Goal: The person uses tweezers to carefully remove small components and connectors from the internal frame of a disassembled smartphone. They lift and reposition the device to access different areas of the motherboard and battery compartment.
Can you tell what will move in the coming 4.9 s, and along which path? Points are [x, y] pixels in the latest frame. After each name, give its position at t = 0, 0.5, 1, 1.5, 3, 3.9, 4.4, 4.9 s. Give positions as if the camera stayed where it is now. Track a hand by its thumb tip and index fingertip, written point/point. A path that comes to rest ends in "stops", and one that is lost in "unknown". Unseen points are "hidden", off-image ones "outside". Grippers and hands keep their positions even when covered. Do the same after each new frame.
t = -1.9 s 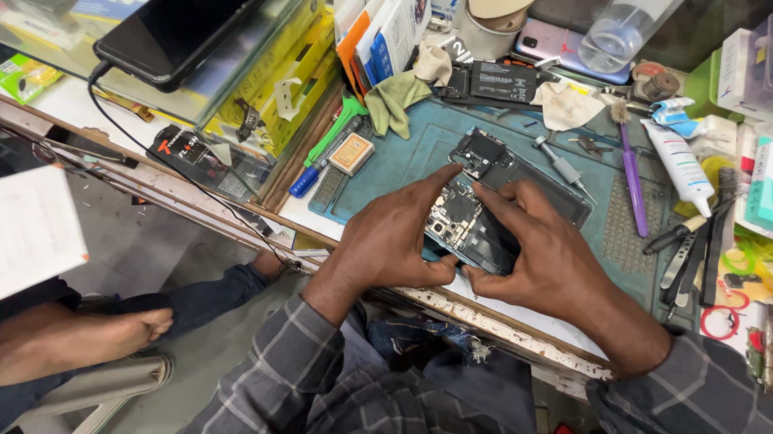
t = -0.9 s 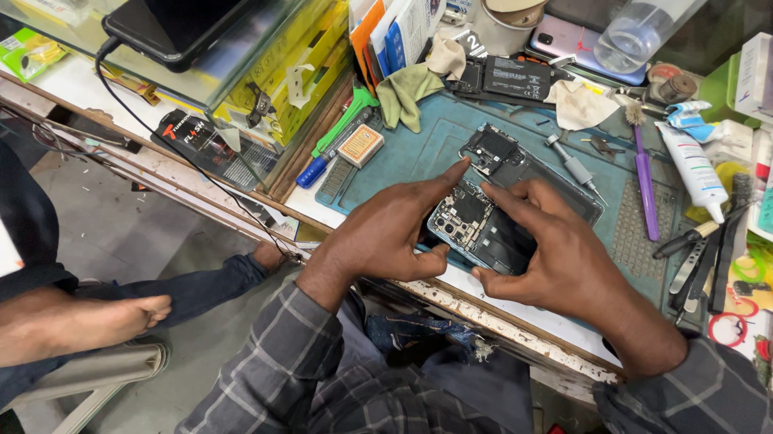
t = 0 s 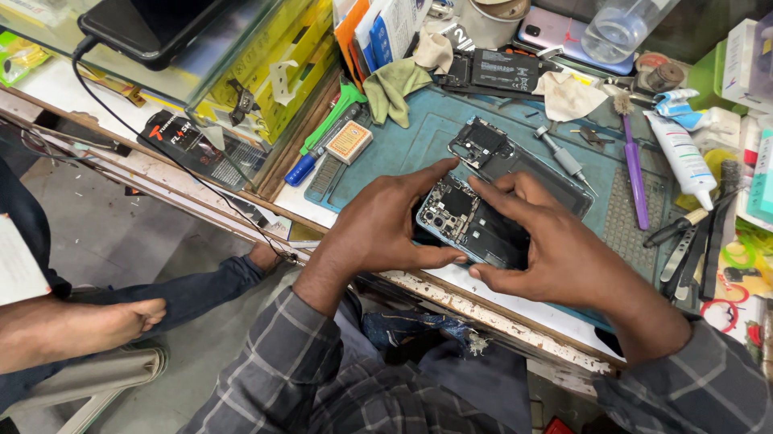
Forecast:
left hand: [453, 260]/[454, 156] [450, 255]/[453, 159] [456, 244]/[465, 153] [450, 248]/[458, 149] [445, 243]/[462, 139] [452, 268]/[458, 127] [441, 259]/[460, 127] [441, 261]/[456, 127]
right hand: [477, 277]/[468, 180] [482, 278]/[497, 172] [486, 259]/[504, 182] [485, 244]/[505, 193] [480, 240]/[490, 183] [477, 239]/[491, 180] [477, 241]/[491, 176] [470, 255]/[485, 174]

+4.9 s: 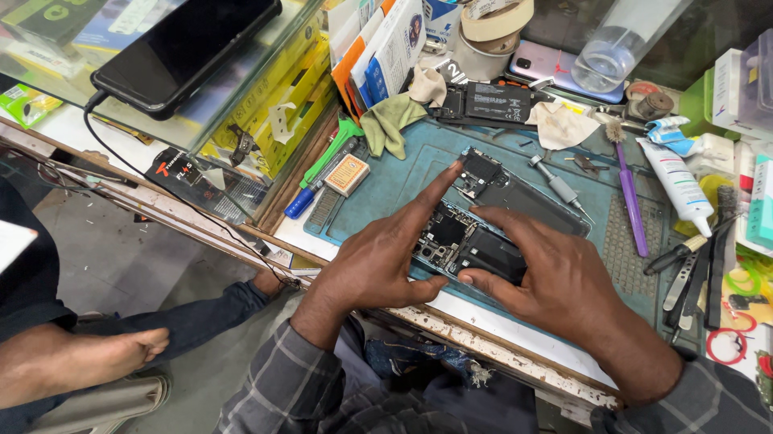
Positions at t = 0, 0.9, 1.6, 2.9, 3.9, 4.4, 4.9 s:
left hand: [437, 290]/[446, 162] [440, 290]/[446, 167] [442, 287]/[456, 173] [445, 291]/[447, 170] [444, 292]/[456, 182] [451, 281]/[453, 178] [451, 284]/[441, 156]
right hand: [464, 284]/[478, 204] [456, 289]/[479, 205] [479, 261]/[485, 225] [466, 300]/[473, 197] [471, 303]/[483, 198] [477, 290]/[486, 199] [477, 289]/[486, 198]

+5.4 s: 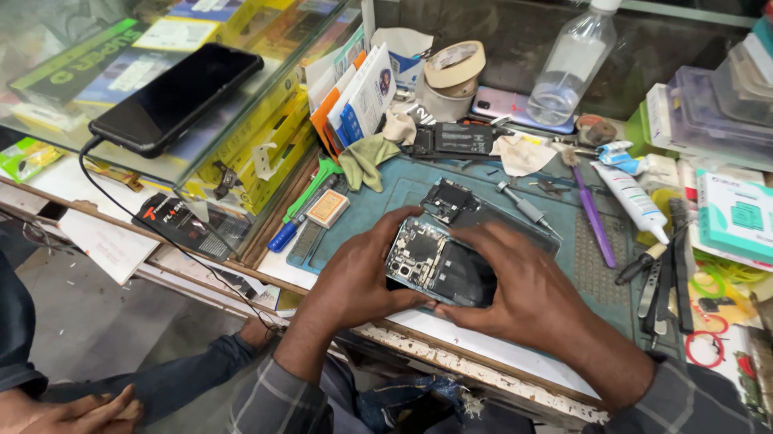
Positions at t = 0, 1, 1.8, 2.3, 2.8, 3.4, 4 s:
silver metal tweezers: [649, 289] [649, 289] [649, 289] [649, 289] [655, 264] [696, 318] [647, 345]
left hand: [426, 303]/[418, 203] [417, 299]/[410, 217] [423, 303]/[410, 219] [415, 305]/[396, 230] [412, 311]/[397, 230] [406, 318]/[388, 234] [406, 318]/[393, 226]
right hand: [441, 313]/[453, 232] [436, 324]/[451, 240] [648, 290]/[657, 275] [619, 286]/[651, 285] [648, 296]/[680, 293] [719, 339]/[705, 321] [649, 353]/[648, 337]

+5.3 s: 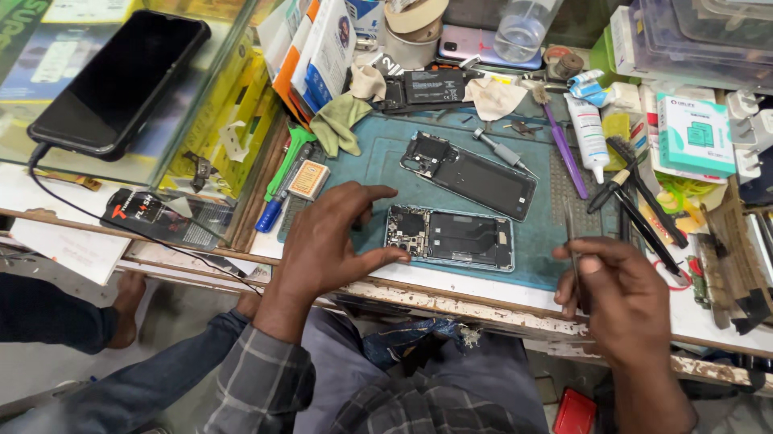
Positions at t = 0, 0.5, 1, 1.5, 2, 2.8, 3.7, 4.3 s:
silver metal tweezers: [572, 256] [566, 284] [576, 285] [595, 291] [590, 292] [601, 294] [566, 278] [570, 275]
left hand: [406, 261]/[390, 193] [408, 260]/[396, 197] [407, 259]/[398, 195] [409, 259]/[399, 196] [411, 263]/[399, 199] [410, 263]/[399, 200] stops
right hand: [585, 262]/[577, 242] [536, 283]/[543, 273] [542, 290]/[552, 270] [550, 293]/[559, 286] [546, 295]/[553, 290] [549, 289]/[556, 282] [526, 263]/[532, 250] [527, 260]/[537, 253]

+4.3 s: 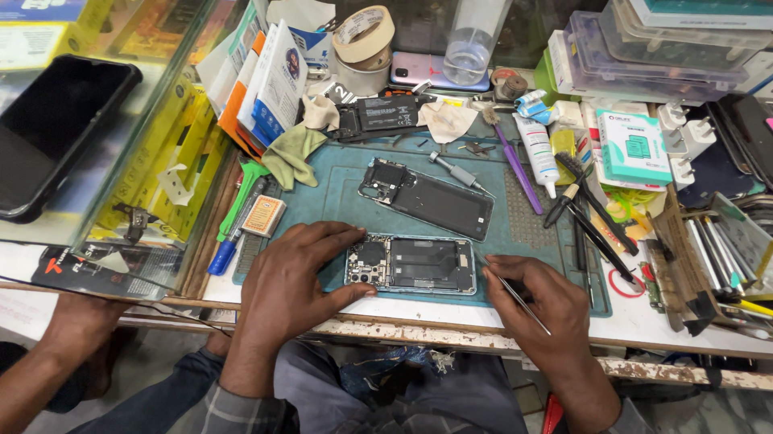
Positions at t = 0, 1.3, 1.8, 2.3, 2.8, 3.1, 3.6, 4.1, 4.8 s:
silver metal tweezers: [517, 298] [521, 297] [518, 295] [518, 300] [512, 303] [506, 308] [506, 305] [512, 316] [511, 314]
right hand: [488, 278]/[497, 270] [493, 276]/[499, 271] [490, 277]/[501, 273] [486, 277]/[502, 275] [483, 279]/[503, 278] [480, 280]/[499, 281] [482, 282]/[497, 280] [485, 289]/[505, 290] [484, 288]/[506, 291]

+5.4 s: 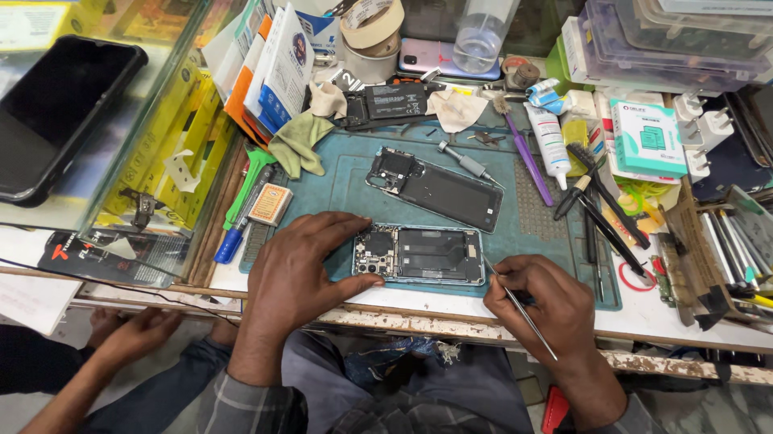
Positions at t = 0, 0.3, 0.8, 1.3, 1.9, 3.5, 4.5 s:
silver metal tweezers: [522, 310] [522, 307] [521, 307] [520, 304] [520, 306] [528, 287] [583, 280]
right hand: [490, 280]/[512, 286] [492, 278]/[512, 281] [490, 279]/[511, 283] [490, 277]/[512, 280] [490, 279]/[512, 282] [489, 266]/[505, 262] [570, 263]/[559, 258]

